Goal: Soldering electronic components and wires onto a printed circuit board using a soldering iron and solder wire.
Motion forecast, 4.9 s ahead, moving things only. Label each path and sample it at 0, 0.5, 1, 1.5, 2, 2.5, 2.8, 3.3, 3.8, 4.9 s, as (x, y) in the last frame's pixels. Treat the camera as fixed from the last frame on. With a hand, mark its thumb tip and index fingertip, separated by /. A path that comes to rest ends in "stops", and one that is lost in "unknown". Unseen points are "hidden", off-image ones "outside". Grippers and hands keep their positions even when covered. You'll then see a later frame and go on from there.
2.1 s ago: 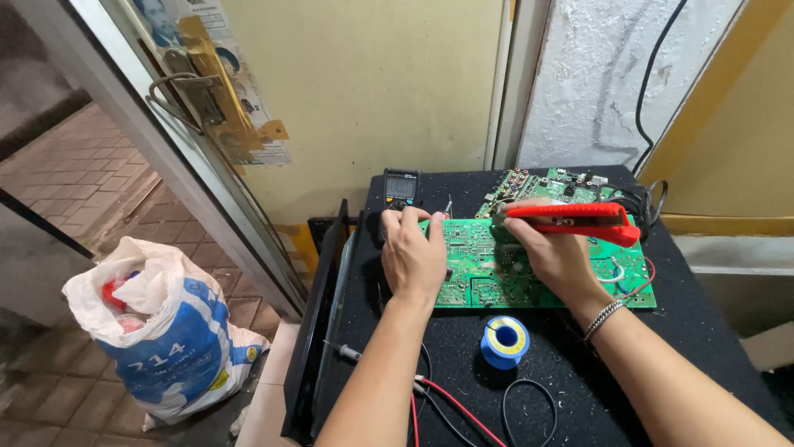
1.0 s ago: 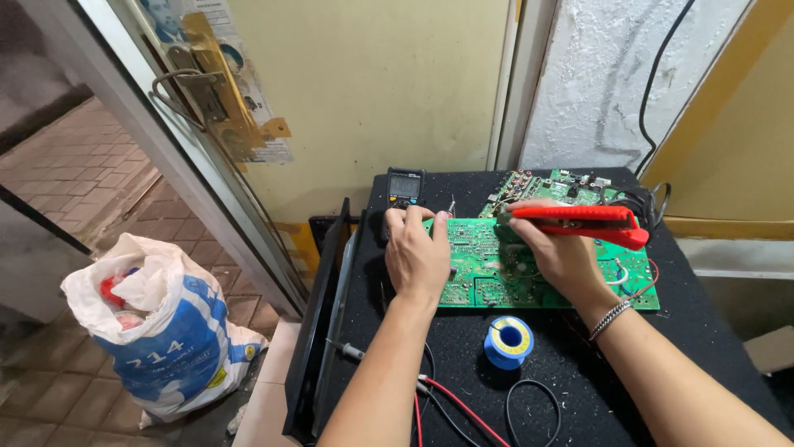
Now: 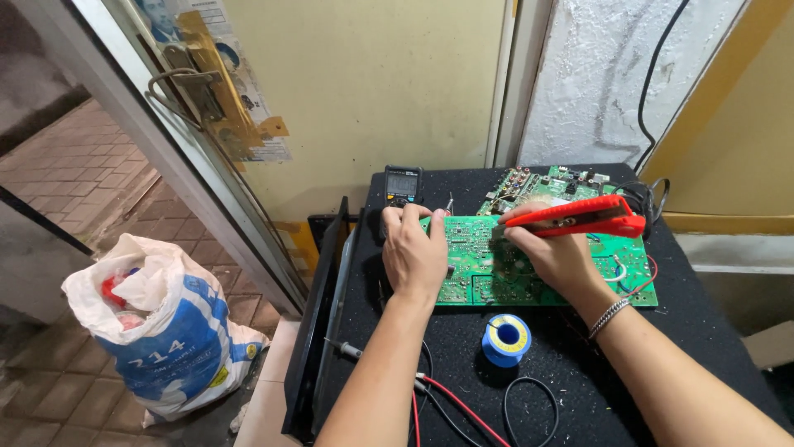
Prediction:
red utility knife: (573, 217) (572, 225) (566, 226) (565, 228) (567, 226) (567, 225) (568, 225) (566, 240) (549, 254) (546, 249)
left hand: (437, 215)/(429, 221) (439, 214)/(429, 220) (469, 249)/(426, 210) (462, 280)/(429, 209) (457, 226)/(408, 194) (424, 195)/(423, 209) (438, 205)/(428, 211) (455, 229)/(456, 218) stops
right hand: (504, 228)/(500, 218) (501, 231)/(498, 219) (503, 227)/(500, 214) (503, 228)/(500, 217) (502, 226)/(500, 215) (504, 227)/(500, 217) (506, 223)/(502, 211) (493, 259)/(488, 250) (482, 277)/(476, 265) (480, 276)/(475, 266)

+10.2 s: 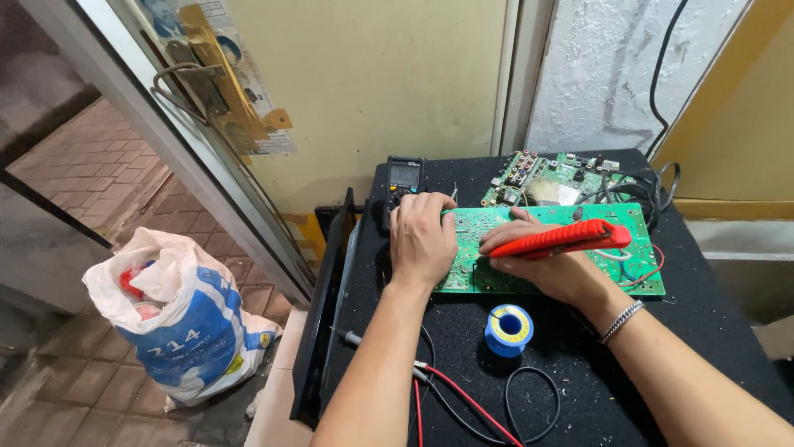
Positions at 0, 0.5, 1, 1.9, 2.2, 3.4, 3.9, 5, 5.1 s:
red utility knife: (558, 240) (557, 235) (759, 180) (569, 196) stops
blue spool of solder wire: (507, 330) (507, 330) (507, 330) (507, 330) (507, 330) (488, 335) (494, 341) (476, 332) (474, 320)
orange-handled soldering iron: hidden hidden hidden hidden hidden hidden (782, 282) (638, 219) (625, 225)
left hand: (449, 218)/(450, 210) (450, 218)/(450, 211) (455, 215)/(454, 211) (453, 203)/(449, 191) (518, 268)/(505, 243) (503, 330)/(493, 322) (495, 323)/(495, 329) (475, 319)/(468, 315) (473, 304)/(461, 301)
right hand: (485, 267)/(480, 253) (486, 267)/(481, 253) (642, 175)/(640, 142) outside (782, 294)/(771, 297) (687, 314)/(656, 310) outside (644, 196)/(641, 213) (632, 203)/(634, 219)

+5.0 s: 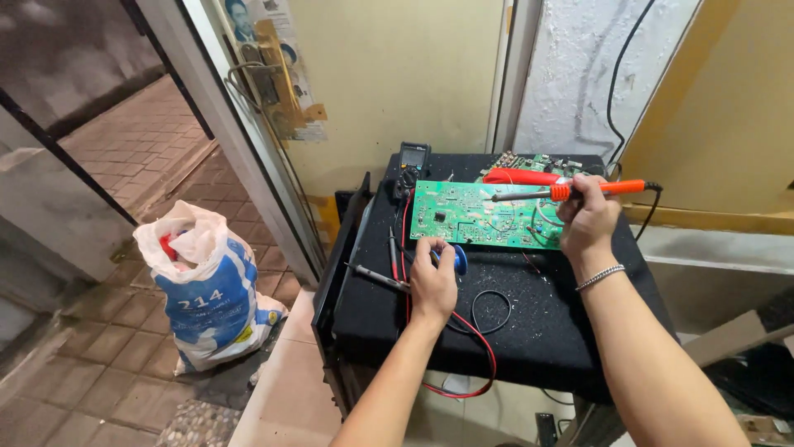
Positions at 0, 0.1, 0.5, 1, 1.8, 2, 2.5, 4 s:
blue spool of solder wire: (449, 260) (448, 250) (438, 218) (451, 233) stops
orange-handled soldering iron: (573, 191) (565, 196) (560, 200) (557, 204) (557, 205) stops
left hand: (449, 248)/(445, 248) (448, 237)/(441, 237) (450, 210)/(445, 211) (462, 225)/(456, 226) (466, 227)/(460, 226) stops
right hand: (577, 174)/(576, 186) (570, 179)/(571, 192) (567, 185)/(576, 201) (562, 189)/(573, 206) (560, 191)/(568, 207) (561, 192)/(567, 206) (561, 192)/(568, 209) (562, 193)/(565, 203)

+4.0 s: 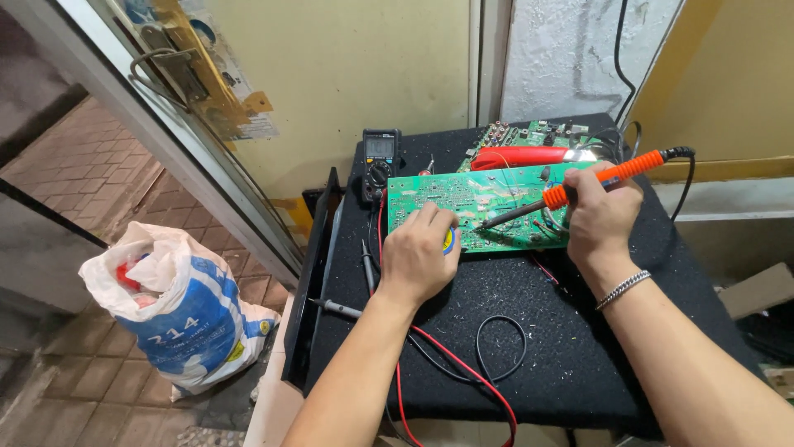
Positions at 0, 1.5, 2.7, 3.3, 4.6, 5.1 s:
right hand: (572, 170)/(576, 183) (573, 171)/(578, 186) (573, 175)/(576, 186) (567, 178)/(566, 183) (592, 192)/(588, 192) (580, 199)/(577, 199)

